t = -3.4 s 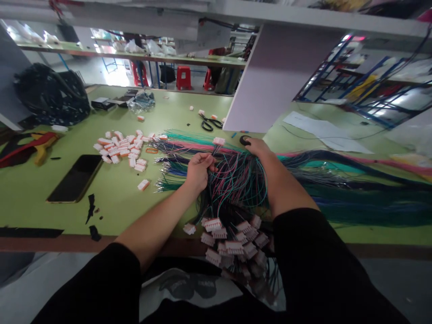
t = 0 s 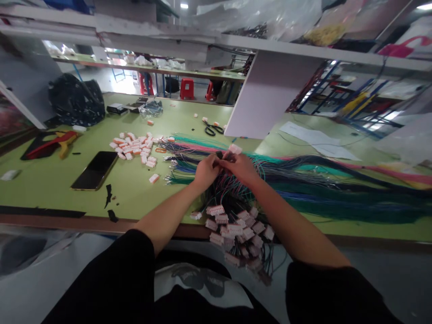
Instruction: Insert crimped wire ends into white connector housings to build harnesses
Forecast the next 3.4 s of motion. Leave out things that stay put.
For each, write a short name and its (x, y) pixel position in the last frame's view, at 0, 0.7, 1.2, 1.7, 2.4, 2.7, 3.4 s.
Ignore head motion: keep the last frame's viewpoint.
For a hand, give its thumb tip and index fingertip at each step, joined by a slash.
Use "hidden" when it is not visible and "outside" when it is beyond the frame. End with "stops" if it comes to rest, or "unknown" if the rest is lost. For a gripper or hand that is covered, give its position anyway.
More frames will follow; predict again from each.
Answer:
black tape roll: (227, 157) (218, 160) (223, 164) (222, 167) (220, 172) (220, 166) (215, 184)
wire harness with white connector: (222, 164) (219, 160) (212, 159) (216, 162) (210, 158) (214, 161) (203, 160)
left hand: (222, 166)/(218, 164) (223, 167)/(219, 165) (214, 159)/(212, 165) (216, 166)/(214, 169) (215, 160)/(213, 166) (217, 165)/(215, 168) (208, 159)/(211, 165)
right hand: (219, 159)/(224, 162) (217, 156)/(221, 156) (218, 166)/(214, 161) (207, 158)/(205, 155) (214, 179)/(214, 170) (220, 167)/(218, 164) (213, 191)/(216, 199)

